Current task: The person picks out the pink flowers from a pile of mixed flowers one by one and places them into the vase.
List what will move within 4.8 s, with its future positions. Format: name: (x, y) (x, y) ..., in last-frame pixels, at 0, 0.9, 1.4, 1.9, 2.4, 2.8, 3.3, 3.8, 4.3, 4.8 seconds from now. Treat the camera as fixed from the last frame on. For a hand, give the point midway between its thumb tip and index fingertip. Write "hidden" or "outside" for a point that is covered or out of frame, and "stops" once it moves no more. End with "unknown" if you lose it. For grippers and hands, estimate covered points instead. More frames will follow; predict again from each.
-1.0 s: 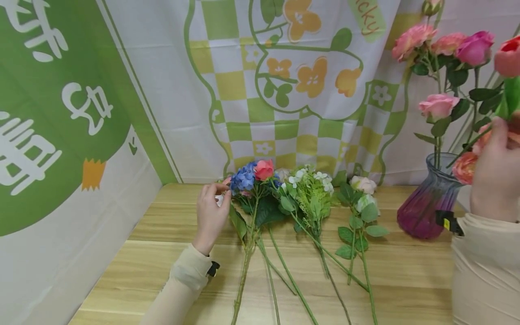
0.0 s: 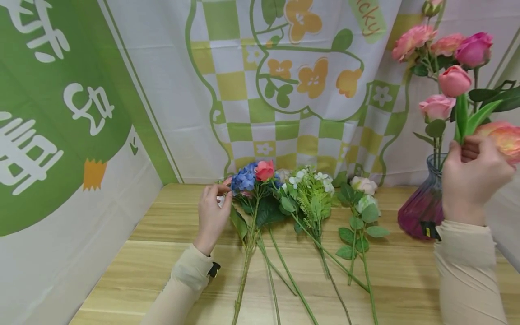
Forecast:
pink tulip with green leaves: (461, 113) (466, 124) (464, 130) (456, 135) (438, 148) (435, 147) (434, 147) (437, 152) stops
left hand: (224, 191) (224, 191) (225, 192) (225, 192) (225, 192) (225, 192) (225, 192) (238, 185) (255, 183) (268, 184)
right hand: (448, 137) (451, 149) (449, 153) (443, 152) (436, 152) (431, 155) (431, 155) (420, 157) (384, 165) (366, 171)

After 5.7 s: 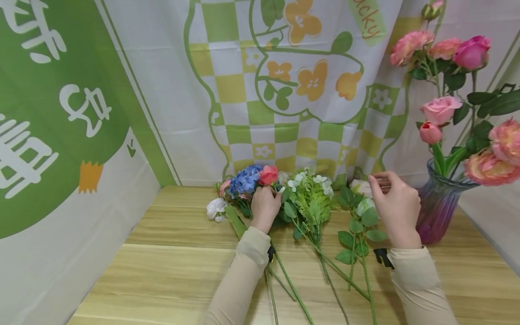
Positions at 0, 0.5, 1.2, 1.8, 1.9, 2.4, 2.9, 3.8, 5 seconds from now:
coral-pink rose: (268, 175) (269, 178) (265, 166) (253, 155) (251, 154) (241, 150) (242, 151) (251, 155) (260, 156)
left hand: (271, 194) (270, 198) (267, 184) (261, 173) (260, 171) (255, 166) (259, 161) (269, 163) (277, 166)
right hand: (363, 176) (363, 177) (362, 177) (357, 176) (355, 175) (341, 174) (319, 174) (296, 183) (300, 187)

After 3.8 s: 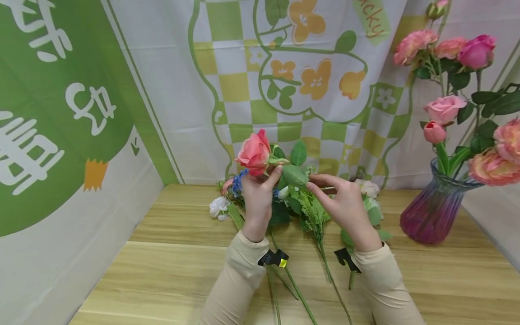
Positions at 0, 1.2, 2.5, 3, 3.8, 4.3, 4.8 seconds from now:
coral-pink rose: (254, 153) (264, 155) (280, 138) (314, 116) (365, 79) (404, 50) (441, 24)
left hand: (272, 162) (280, 165) (280, 166) (251, 172) (233, 186) (223, 195) (216, 200)
right hand: (299, 182) (302, 186) (306, 183) (328, 169) (362, 145) (388, 125) (414, 111)

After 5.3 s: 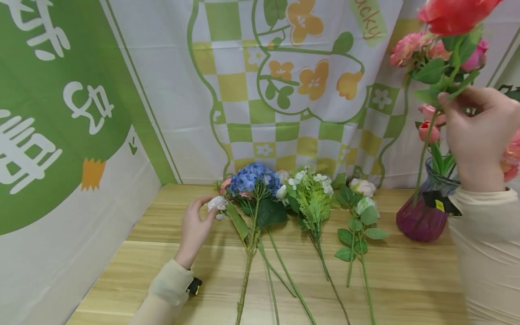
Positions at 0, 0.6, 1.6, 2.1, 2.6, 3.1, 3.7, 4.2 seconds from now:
coral-pink rose: (457, 13) (447, 12) (447, 2) (450, 9) (455, 19) (459, 35) (467, 47) (474, 61)
left hand: (208, 201) (204, 206) (187, 211) (185, 211) (186, 211) (181, 212) (181, 212) unknown
right hand: (434, 90) (442, 75) (458, 53) (454, 68) (449, 86) (450, 100) (451, 112) (451, 125)

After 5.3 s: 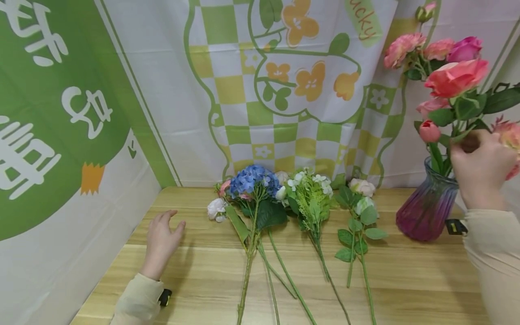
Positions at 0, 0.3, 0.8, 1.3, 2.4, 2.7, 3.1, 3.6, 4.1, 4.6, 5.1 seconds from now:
coral-pink rose: (457, 79) (462, 79) (450, 88) (448, 93) (454, 91) (447, 94) (434, 95) stops
right hand: (448, 139) (450, 139) (447, 139) (446, 137) (450, 133) (451, 132) (448, 133) (425, 141) (389, 155) (372, 167) (357, 177)

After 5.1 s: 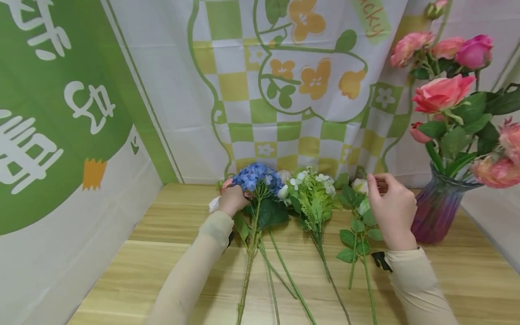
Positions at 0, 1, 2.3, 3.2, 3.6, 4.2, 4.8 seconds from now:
blue hydrangea: (258, 179) (259, 176) (267, 168) (272, 162) (268, 170) (266, 174) (261, 178)
pale peach-pink flower: (227, 183) (229, 182) (234, 166) (237, 149) (238, 163) (235, 174) (227, 186)
left hand: (241, 200) (244, 201) (246, 187) (244, 178) (244, 190) (246, 194) (267, 207)
right hand: (361, 177) (367, 175) (370, 175) (371, 175) (369, 175) (371, 175) (374, 175)

